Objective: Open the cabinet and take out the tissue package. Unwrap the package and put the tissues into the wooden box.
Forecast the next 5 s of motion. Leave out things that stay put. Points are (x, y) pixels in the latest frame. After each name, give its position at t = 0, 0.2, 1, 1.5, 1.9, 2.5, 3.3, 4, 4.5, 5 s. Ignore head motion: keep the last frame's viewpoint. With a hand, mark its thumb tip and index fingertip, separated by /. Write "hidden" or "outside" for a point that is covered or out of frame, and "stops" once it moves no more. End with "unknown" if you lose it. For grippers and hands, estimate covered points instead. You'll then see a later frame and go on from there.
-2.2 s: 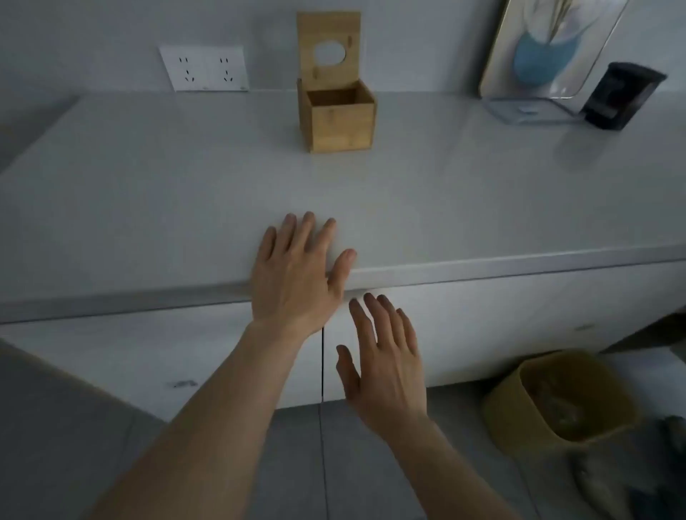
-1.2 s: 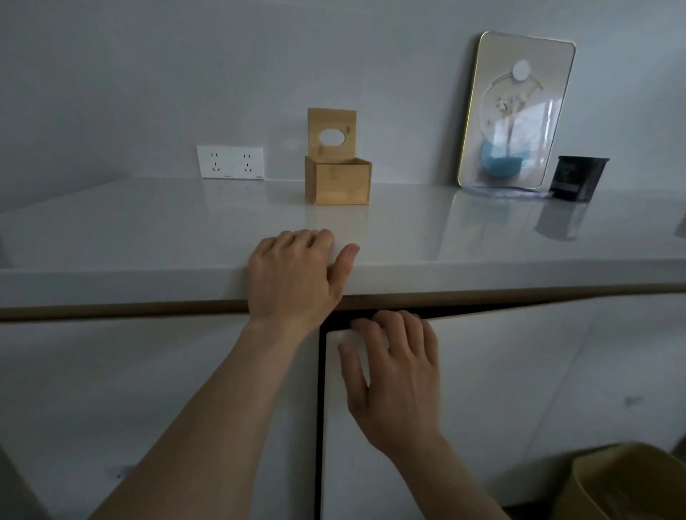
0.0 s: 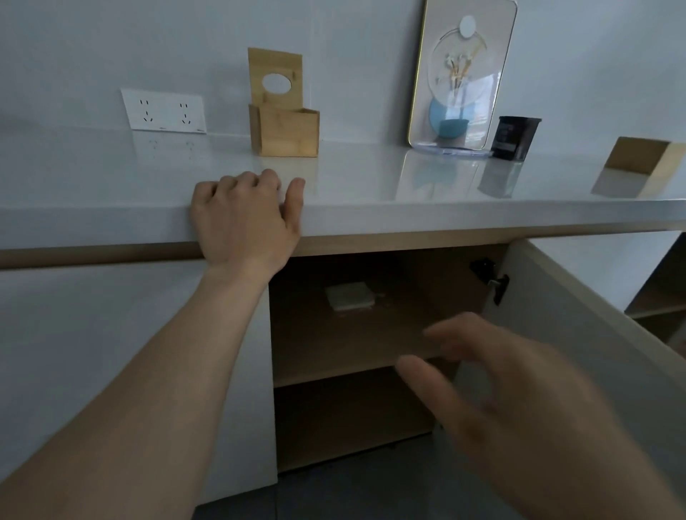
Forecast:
white cabinet door: (590, 359) (590, 359) (590, 359) (590, 359) (590, 359) (590, 359) (590, 359) (599, 342) (453, 250) (421, 214)
clear plastic zip bag: (354, 297) (354, 297) (348, 297) (346, 315) (322, 317) (321, 54) outside outside outside outside
stack of white tissues: (350, 296) (350, 296) (342, 299) (346, 315) (320, 317) (282, 57) outside outside outside outside
left hand: (298, 177)/(270, 195) (296, 181)/(267, 194) (290, 180)/(264, 193) (296, 183)/(277, 198) (294, 198)/(273, 192) (288, 172)/(280, 187) (300, 89)/(256, 84) (347, 90)/(327, 63) (284, 50)/(267, 13) (267, 25)/outside
right hand: (390, 360)/(413, 332) (354, 336)/(372, 323) (347, 318)/(343, 305) (358, 329)/(354, 310) (340, 320)/(337, 304) (331, 189)/(326, 221) (574, 230)/(600, 201) outside (404, 284)/(399, 296) (372, 246)/(367, 242)

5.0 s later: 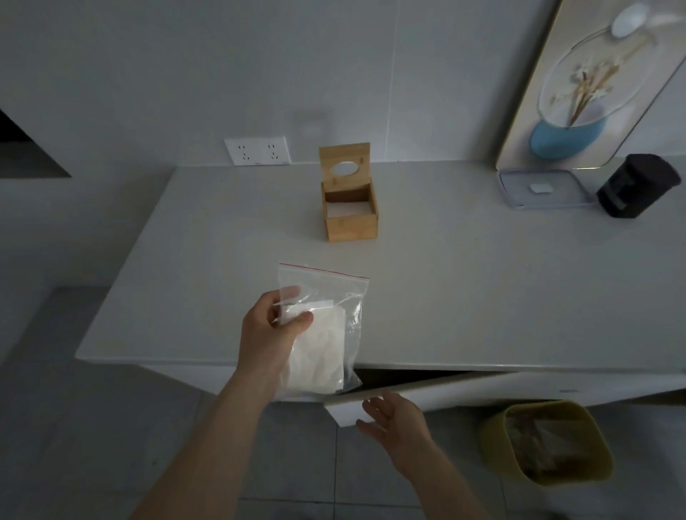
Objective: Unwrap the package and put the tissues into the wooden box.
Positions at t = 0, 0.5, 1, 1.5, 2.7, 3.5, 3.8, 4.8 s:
white cabinet door: (413, 393) (381, 373) hidden hidden hidden hidden hidden hidden
clear plastic zip bag: (319, 332) (301, 263) (281, 197) (304, 201) (333, 169) (337, 175) (340, 166) (330, 159)
stack of white tissues: (315, 347) (303, 283) (290, 224) (314, 225) (336, 187) (340, 189) (344, 181) (321, 170)
left hand: (311, 313)/(301, 287) (293, 253)/(284, 232) (280, 210)/(269, 194) (297, 168)/(302, 170) (333, 187)/(331, 182) (327, 200)/(320, 192) (323, 187)/(322, 182) (293, 164)/(294, 174)
right hand: (378, 400)/(373, 401) (360, 323)/(354, 346) (301, 215)/(305, 204) (329, 216)/(322, 217) (344, 181)/(341, 186) (370, 183)/(366, 185) (370, 171)/(370, 151) (351, 156)/(345, 168)

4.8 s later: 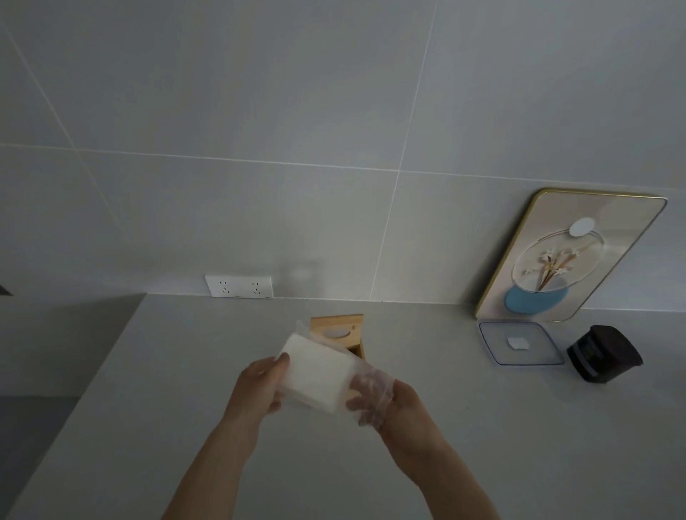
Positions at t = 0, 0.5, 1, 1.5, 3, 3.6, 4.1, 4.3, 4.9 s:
clear plastic zip bag: (332, 377) (329, 376) (278, 374) (237, 423) (230, 431) stops
stack of white tissues: (318, 372) (319, 374) (354, 375) (357, 396) (348, 382) (345, 382) (346, 388) (345, 389) (346, 383)
left hand: (286, 358)/(284, 361) (298, 377)/(300, 368) (230, 378)/(237, 370) (195, 436)/(190, 423) (332, 367)/(321, 360) (329, 379)/(314, 372) (339, 401)/(331, 385) (335, 394)/(327, 386) (336, 401)/(345, 399)
right hand: (355, 376)/(346, 378) (334, 385)/(341, 368) (364, 377)/(384, 350) (371, 397)/(384, 360) (369, 390)/(370, 359) (367, 389)/(371, 366) (364, 403)/(360, 383) (369, 405)/(364, 381) (354, 407)/(354, 411)

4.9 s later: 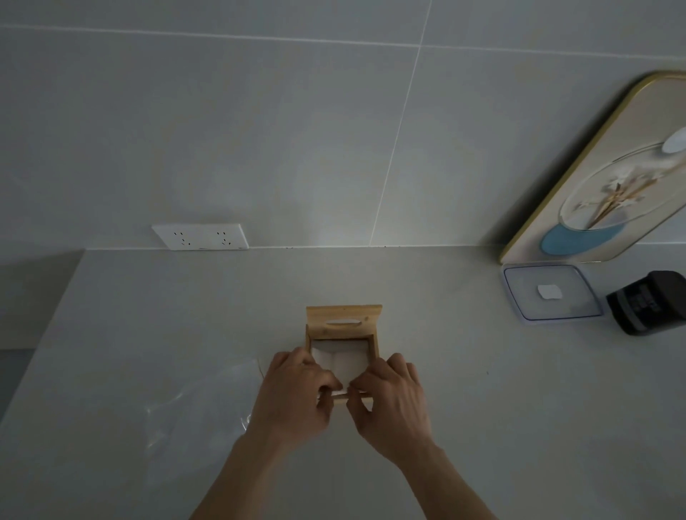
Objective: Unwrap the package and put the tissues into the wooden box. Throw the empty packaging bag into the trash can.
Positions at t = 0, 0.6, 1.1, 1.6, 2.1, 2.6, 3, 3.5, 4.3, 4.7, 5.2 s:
clear plastic zip bag: (202, 420) (202, 420) (202, 420) (202, 420) (202, 420) (202, 420) (202, 420) (202, 420) (202, 420) (202, 420) (215, 408)
left hand: (331, 390)/(342, 385) (328, 371)/(329, 372) (335, 374)/(336, 355) (331, 376)/(335, 359) (328, 377)/(331, 366) (334, 372)/(336, 358) (339, 374)/(344, 353) (317, 372)/(326, 359) (333, 376)/(325, 361) (334, 372)/(331, 358) (220, 381)/(215, 355)
right hand: (354, 394)/(353, 397) (347, 384)/(354, 400) (349, 395)/(353, 406) (350, 397)/(354, 402) (353, 396)/(356, 402) (353, 397)/(357, 401) (356, 398)/(361, 401) (356, 395)/(361, 397) (343, 376)/(362, 377) (347, 380)/(358, 379) (268, 449)/(276, 471)

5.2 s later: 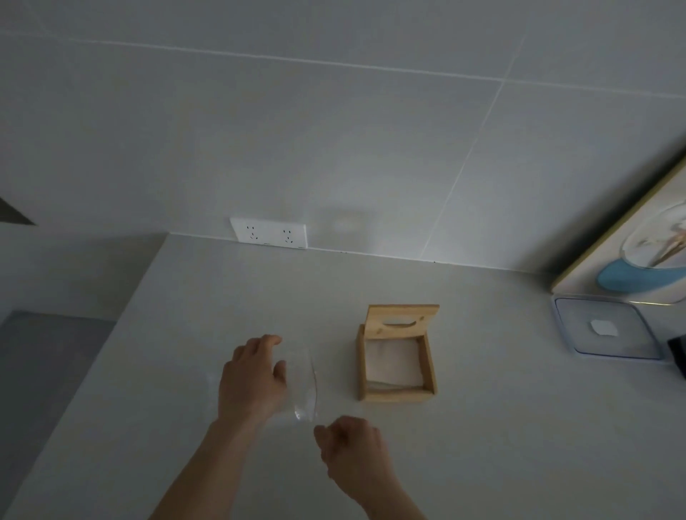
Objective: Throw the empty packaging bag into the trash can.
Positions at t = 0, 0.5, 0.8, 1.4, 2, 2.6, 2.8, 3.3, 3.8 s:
clear plastic zip bag: (268, 388) (280, 429) (291, 394) (308, 338) (324, 417) outside outside outside outside
left hand: (279, 361)/(276, 338) (263, 408)/(258, 389) (268, 373)/(270, 388) (266, 324)/(271, 351) (281, 420)/(267, 408) outside outside outside outside
right hand: (320, 429)/(324, 451) (280, 459)/(281, 459) (307, 420)/(306, 423) (357, 337)/(349, 355) (367, 442)/(367, 441) outside outside outside outside

